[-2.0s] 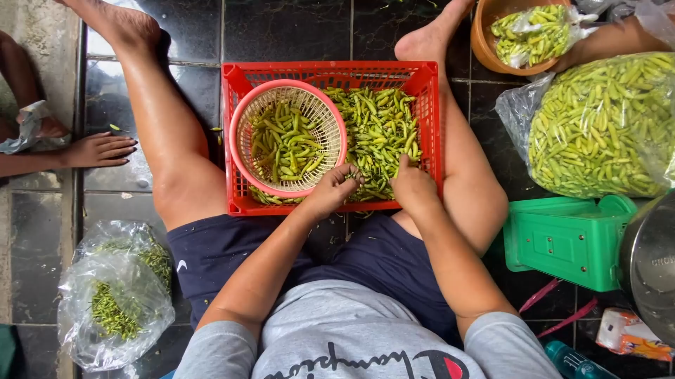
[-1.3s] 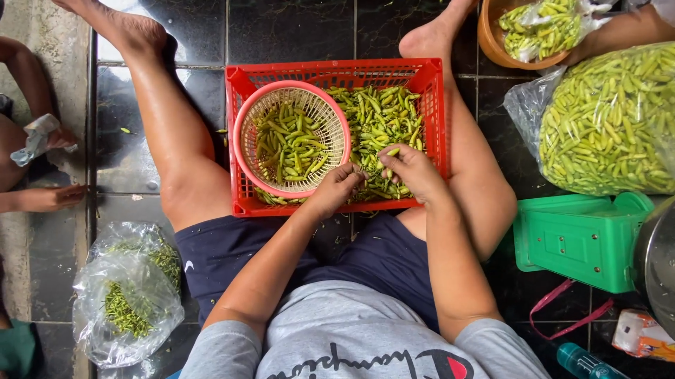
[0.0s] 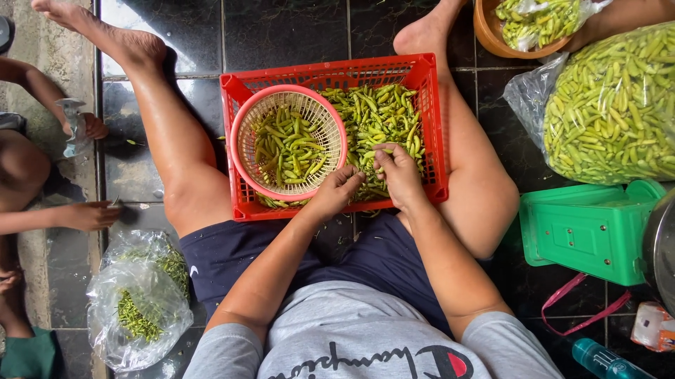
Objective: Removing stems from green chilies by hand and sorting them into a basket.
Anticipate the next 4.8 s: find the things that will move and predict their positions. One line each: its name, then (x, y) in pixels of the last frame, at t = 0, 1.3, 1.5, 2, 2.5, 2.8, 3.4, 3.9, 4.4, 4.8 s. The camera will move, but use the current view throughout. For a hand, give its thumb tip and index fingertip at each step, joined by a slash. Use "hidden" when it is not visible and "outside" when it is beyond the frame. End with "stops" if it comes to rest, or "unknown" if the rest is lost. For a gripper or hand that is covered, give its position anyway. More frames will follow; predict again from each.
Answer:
bunch of chili stems: hidden (343, 178) (283, 205) (113, 280) (125, 289) hidden hidden hidden hidden hidden
handful of green chilies: (381, 172) (378, 176) (392, 161) (394, 164) (381, 162) hidden hidden hidden hidden hidden
green chili: hidden hidden hidden hidden hidden hidden hidden (379, 138) (379, 160) (376, 166)
left hand: (361, 175)/(362, 183) (356, 175)/(355, 180) (336, 177)/(334, 185) (102, 264)/(110, 267) (127, 286)/(123, 285) (118, 292)/(116, 282) (129, 305)/(105, 289) (298, 199)/(304, 184) (374, 172)/(375, 167) (373, 173)/(376, 174)
right hand: (377, 150)/(373, 148) (363, 178)/(364, 171) (379, 158)/(377, 156) (384, 148)/(383, 145) (370, 154)/(370, 146) (318, 168)/(313, 134) (371, 150)/(374, 132) (378, 146)/(377, 142) (377, 161)/(373, 155) (378, 159)/(376, 161)

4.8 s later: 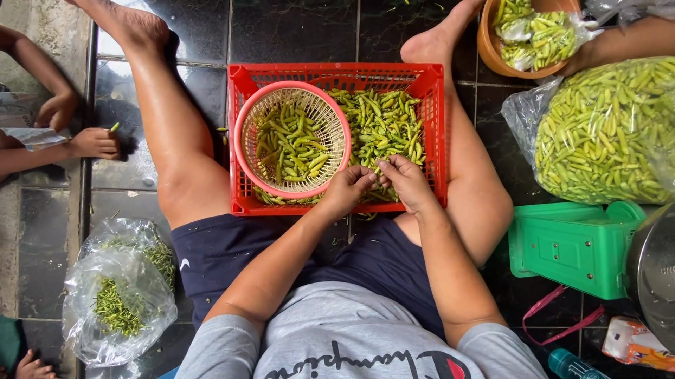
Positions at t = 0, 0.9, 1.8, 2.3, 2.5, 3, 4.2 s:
left hand: (374, 177)/(377, 178) (361, 170)/(362, 176) (361, 173)/(364, 169) (367, 172)/(369, 176) (368, 173)/(369, 179) (360, 176)/(366, 172) (370, 176)/(374, 180)
right hand: (380, 163)/(378, 165) (389, 158)/(385, 162) (396, 152)/(398, 148) (379, 165)/(374, 166) (390, 148)/(386, 149) (386, 149)/(392, 144) (379, 155)/(371, 165)

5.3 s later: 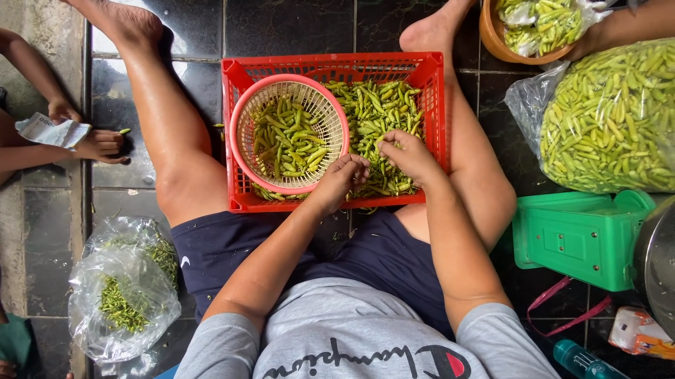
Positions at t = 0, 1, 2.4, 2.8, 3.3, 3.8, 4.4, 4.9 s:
handful of green chilies: hidden hidden (390, 159) (404, 147) hidden hidden (389, 157) hidden
left hand: (361, 164)/(369, 164) (359, 163)/(364, 159) (368, 165)/(369, 173) (357, 157)/(360, 162) (352, 156)/(359, 160) (368, 158)/(366, 162) (343, 161)/(347, 156) (347, 159)/(351, 154)
right hand: (381, 145)/(378, 145) (396, 134)/(392, 127) (371, 157)/(371, 154) (406, 128)/(402, 131) (373, 158)/(369, 152) (377, 164)/(376, 161) (383, 139)/(380, 140) (369, 153)/(372, 151)

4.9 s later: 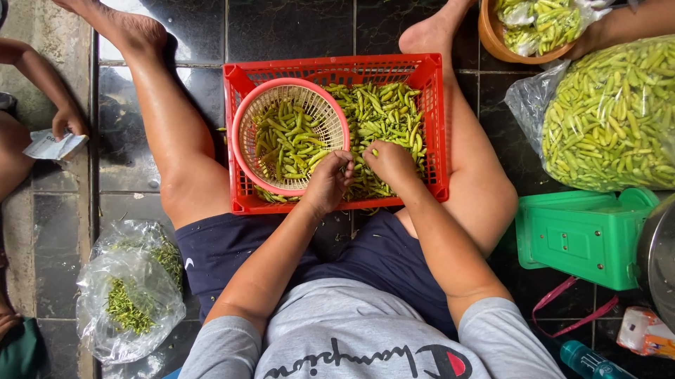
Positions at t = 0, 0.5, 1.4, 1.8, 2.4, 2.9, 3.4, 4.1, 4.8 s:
handful of green chilies: hidden hidden (387, 156) (381, 161) (389, 137) hidden hidden hidden hidden
green chili: hidden (382, 147) (371, 160) (365, 159) hidden hidden hidden hidden hidden
left hand: (346, 160)/(349, 155) (346, 161)/(350, 156) (366, 168)/(366, 174) (363, 169)/(362, 174) (362, 173)/(362, 175) (358, 164)/(358, 171) (362, 158)/(358, 163) (354, 160)/(355, 158) (363, 161)/(361, 163)
right hand: (368, 153)/(371, 152) (371, 152)/(381, 149) (373, 158)/(372, 152) (367, 163)/(368, 153) (391, 122)/(389, 122) (368, 154)/(379, 147) (370, 171)/(370, 165) (389, 135)/(389, 134) (367, 170)/(365, 162)

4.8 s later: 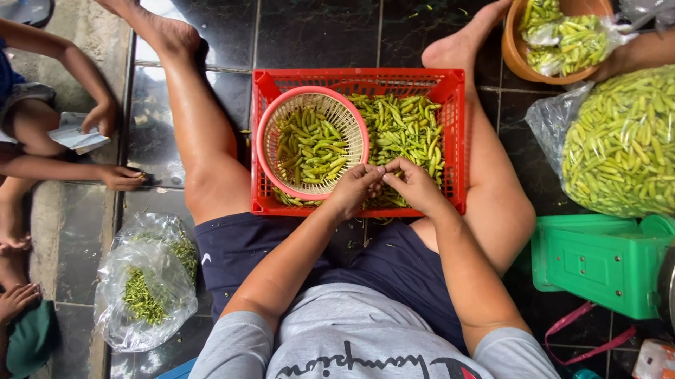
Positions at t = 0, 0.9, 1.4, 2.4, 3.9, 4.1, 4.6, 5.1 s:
handful of green chilies: hidden (410, 152) hidden hidden hidden hidden hidden (396, 178)
left hand: (383, 170)/(381, 172) (371, 163)/(372, 160) (374, 171)/(376, 167) (373, 175)/(375, 172) (360, 167)/(365, 164) (362, 166)/(367, 164) (383, 167)/(385, 177) (384, 174)/(384, 179)
right hand: (386, 180)/(384, 172) (409, 139)/(407, 135) (392, 164)/(393, 160) (398, 159)/(394, 158) (384, 171)/(384, 169) (380, 175)/(385, 172) (387, 171)/(384, 170) (387, 161)/(388, 167)

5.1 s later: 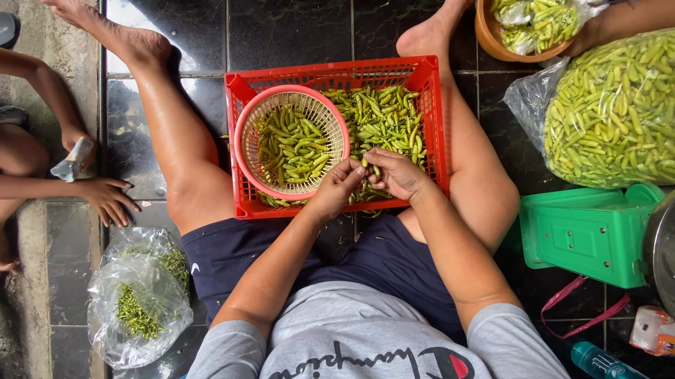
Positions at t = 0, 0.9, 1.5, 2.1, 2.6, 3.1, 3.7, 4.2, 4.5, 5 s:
handful of green chilies: (377, 171) hidden hidden hidden (380, 173) hidden hidden hidden (391, 170) (364, 140)
green chili: hidden hidden (383, 155) (370, 155) (365, 164) hidden hidden hidden hidden hidden
green chili: hidden hidden hidden hidden hidden hidden (397, 141) (371, 163) (374, 167) hidden
left hand: (364, 167)/(364, 173) (345, 159)/(345, 161) (351, 160)/(352, 164) (361, 159)/(363, 169) (357, 163)/(359, 171) (358, 164)/(359, 167) (362, 167)/(366, 168) (366, 168)/(367, 172) (370, 174)/(369, 178) (373, 180)/(371, 184)
right hand: (366, 154)/(368, 160) (365, 139)/(362, 142) (369, 157)/(370, 154) (367, 163)/(365, 160) (370, 156)/(366, 157) (419, 127)/(412, 127) (390, 148)/(400, 146) (372, 156)/(374, 160) (377, 154)/(379, 161) (363, 121)/(365, 124)

